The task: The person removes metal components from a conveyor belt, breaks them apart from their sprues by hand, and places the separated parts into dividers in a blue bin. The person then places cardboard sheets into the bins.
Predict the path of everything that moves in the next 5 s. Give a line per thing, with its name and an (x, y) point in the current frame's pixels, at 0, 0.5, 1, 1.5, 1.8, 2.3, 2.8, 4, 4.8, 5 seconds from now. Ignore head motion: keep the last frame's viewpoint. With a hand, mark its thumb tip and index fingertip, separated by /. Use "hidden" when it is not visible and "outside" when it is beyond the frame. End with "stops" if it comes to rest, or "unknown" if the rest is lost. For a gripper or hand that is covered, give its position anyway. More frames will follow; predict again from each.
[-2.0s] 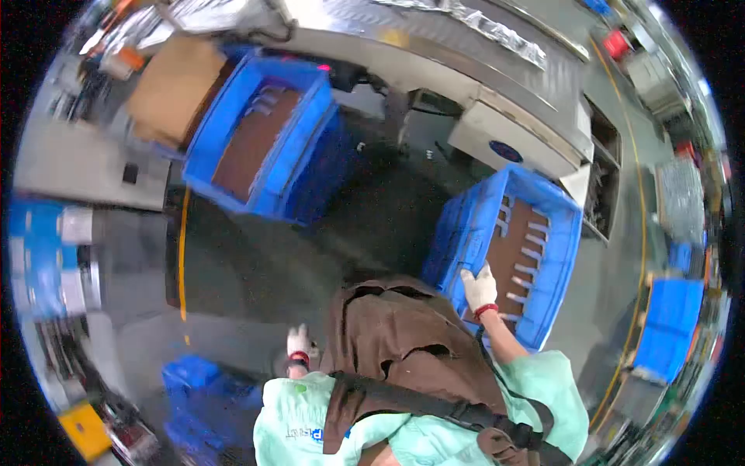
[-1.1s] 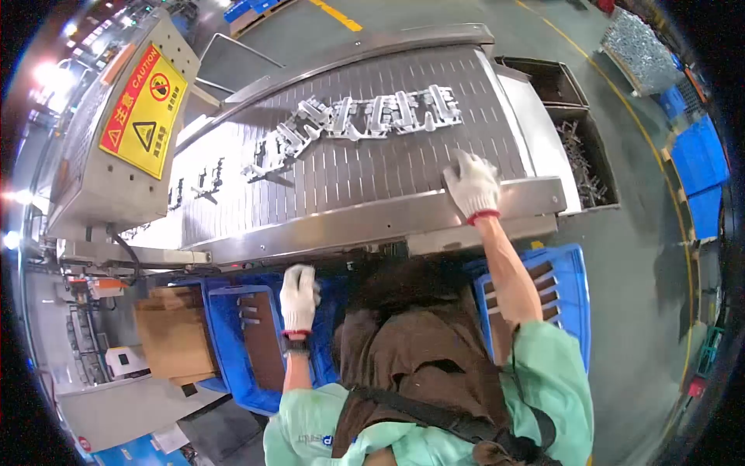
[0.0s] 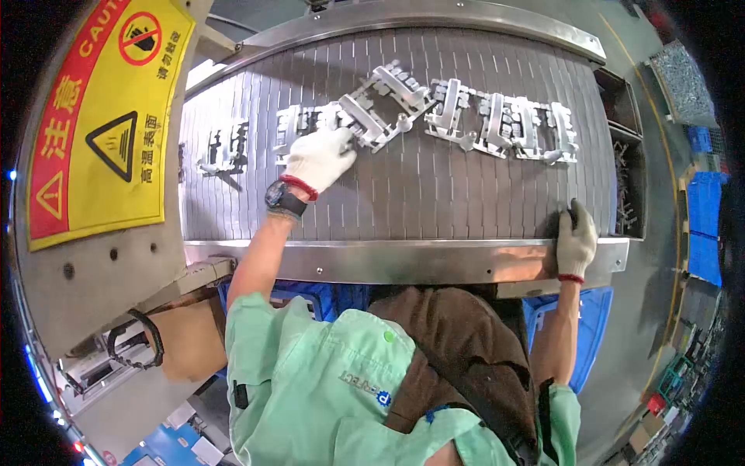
silver metal casting with sprue: (544, 130) (544, 130) (544, 130) (544, 130) (544, 130) (544, 130) (537, 137) (450, 182) (460, 171) (464, 153)
silver metal casting with sprue: (469, 119) (469, 119) (469, 119) (469, 119) (469, 119) (464, 111) (409, 91) stops
silver metal casting with sprue: (383, 106) (310, 112) (302, 109) (326, 107) stops
left hand: (352, 153)/(343, 144) (290, 156)/(277, 136) (315, 114)/(298, 111) (326, 129)/(309, 123) (471, 148)/(452, 104) (476, 132)/(458, 127) (438, 142)/(411, 117) (441, 171)/(439, 172) (438, 163)/(438, 149) (473, 146)/(464, 141)
right hand: (567, 213)/(575, 202) (568, 212)/(576, 202) (564, 213)/(574, 202) (565, 213)/(576, 203) (558, 196)/(567, 185) (557, 194)/(573, 179) (550, 168)/(542, 151) (498, 204)/(506, 205) (523, 207)/(505, 207) (506, 204)/(512, 196)

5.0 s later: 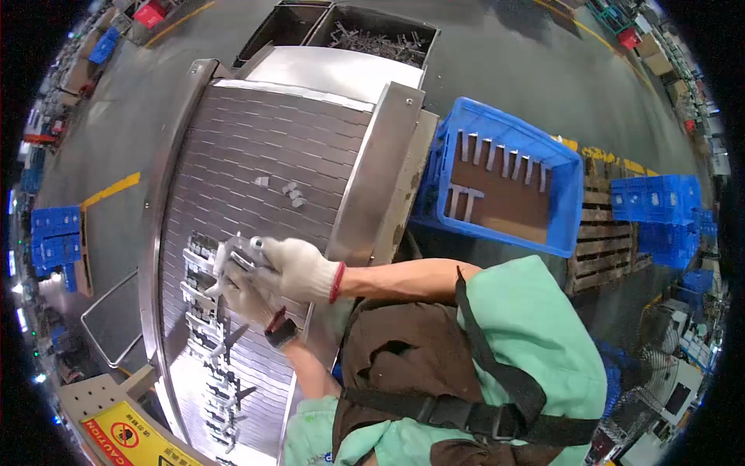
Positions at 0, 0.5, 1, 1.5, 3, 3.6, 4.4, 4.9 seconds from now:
silver metal casting with sprue: (242, 263) (235, 218) (221, 219) (241, 298) (328, 292) (382, 267) (320, 345) (286, 217)
left hand: (229, 266)/(232, 262) (239, 243)/(235, 238) (229, 246)/(228, 244) (215, 325)/(229, 295) (311, 305)/(341, 299) (372, 273)/(382, 274) (295, 407)/(294, 402) (336, 453)/(348, 442)
right hand: (257, 277)/(265, 254) (238, 237)/(255, 213) (221, 226)/(234, 212) (247, 334)/(237, 316) (487, 212)/(491, 218) (447, 255)/(433, 187) (311, 349)/(315, 343) (277, 327)/(257, 317)

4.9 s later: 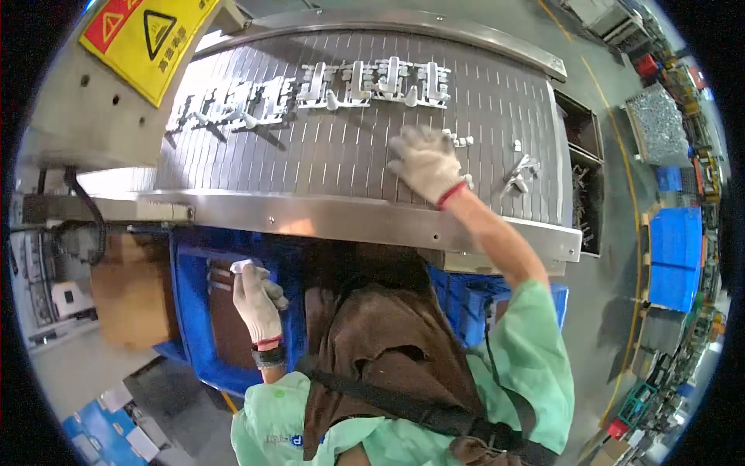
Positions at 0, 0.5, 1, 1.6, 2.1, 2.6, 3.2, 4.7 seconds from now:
silver metal casting with sprue: (411, 83) (411, 83) (411, 83) (411, 83) (411, 83) (440, 85) (414, 136) (461, 145)
small T-shaped metal part: (244, 269) (253, 360) (241, 355) (220, 302) (212, 288) hidden hidden hidden
left hand: (244, 263)/(262, 275) (251, 351)/(263, 354) (241, 348)/(245, 353) (223, 296)/(223, 296) (207, 292)/(208, 296) (300, 219)/(295, 216) (419, 148)/(411, 151) (458, 101)/(441, 103)
right hand: (395, 167)/(397, 144) (557, 167)/(560, 155) (419, 199)/(422, 191) (407, 184)/(422, 183) (376, 112)/(412, 88) (436, 100)/(439, 93) (457, 114)/(460, 103) (493, 145)/(485, 147)

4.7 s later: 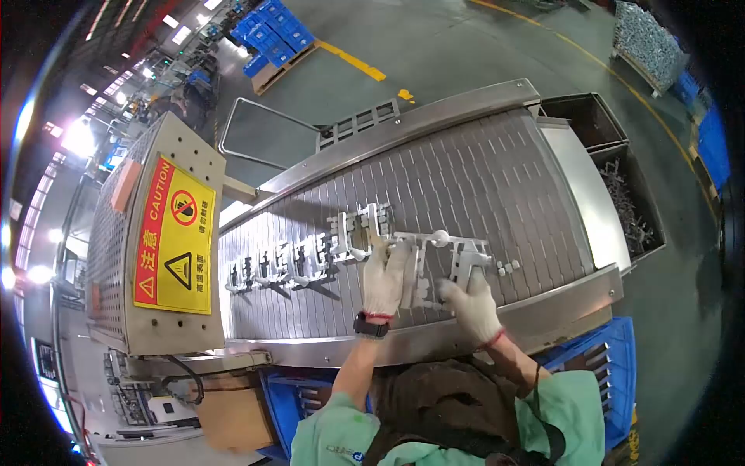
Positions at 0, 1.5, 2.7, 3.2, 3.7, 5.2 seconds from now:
silver metal casting with sprue: (440, 266) (415, 251) (355, 326) (403, 340) (466, 361) hidden
small T-shaped metal part: hidden hidden (581, 373) (555, 411) hidden hidden
left hand: (403, 245)/(399, 244) (392, 238)/(412, 235) (360, 334)/(373, 346) (416, 350)/(427, 359) (470, 373)/(471, 380) (287, 406)/(290, 409)
right hand: (444, 278)/(448, 272) (422, 272)/(422, 257) (568, 375)/(574, 373) (550, 409)/(550, 415) (559, 399)/(588, 370) (429, 304)/(440, 275)

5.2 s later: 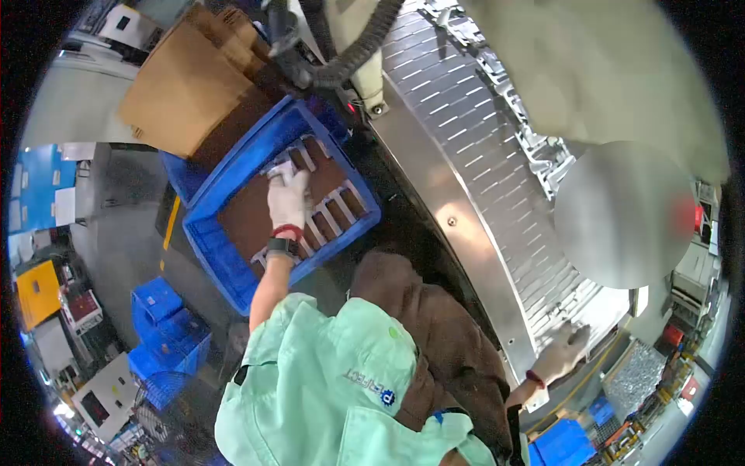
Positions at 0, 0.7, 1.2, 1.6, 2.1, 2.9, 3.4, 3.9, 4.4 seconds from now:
silver metal casting with sprue: (547, 161) (547, 161) (547, 161) (547, 161) (565, 221) (543, 295) (571, 343) (569, 345) (574, 318)
small T-shaped metal part: (283, 171) (258, 181) (277, 185) hidden hidden hidden hidden hidden hidden
left hand: (306, 172)/(294, 171) (265, 176)/(259, 179) (361, 170)/(359, 165) (565, 261)/(575, 235) (588, 287)/(584, 270) (591, 321)/(596, 297) (603, 357)/(617, 345) (596, 361)/(604, 354) (604, 348)/(609, 342)
right hand: (566, 325)/(585, 324) (566, 302)/(568, 304) (556, 287)/(563, 285) (581, 324)/(580, 322) (578, 339)/(583, 339) (582, 342)/(577, 328) (574, 346)/(571, 323) (588, 350)/(587, 317) (583, 313)/(582, 305)

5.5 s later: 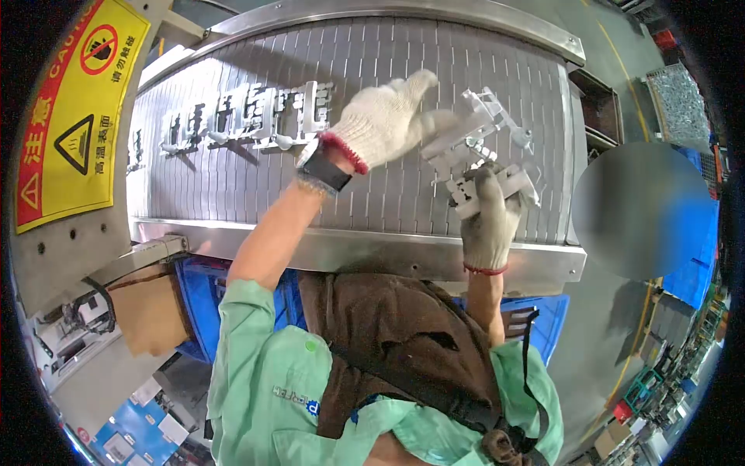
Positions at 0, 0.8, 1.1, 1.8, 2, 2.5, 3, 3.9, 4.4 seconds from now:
silver metal casting with sprue: (485, 151) (466, 117) (446, 120) (346, 192) (320, 211) (295, 207) (351, 246) (427, 344) hidden
small T-shaped metal part: hidden hidden hidden (451, 236) (474, 272) (488, 360) (471, 362) hidden hidden
left hand: (445, 123)/(425, 88) (442, 137)/(425, 107) (388, 87)/(423, 119) (336, 219)/(351, 208) (298, 202)/(320, 225) (279, 204)/(296, 219) (331, 244)/(346, 261) (422, 348)/(422, 322) (224, 292)/(218, 275)
right hand: (487, 174)/(482, 169) (463, 145)/(465, 134) (442, 157)/(443, 148) (418, 236)/(406, 229) (451, 273)/(450, 265) (483, 352)/(484, 355) (466, 357)/(465, 364) (438, 326)/(435, 301) (446, 235)/(478, 218)

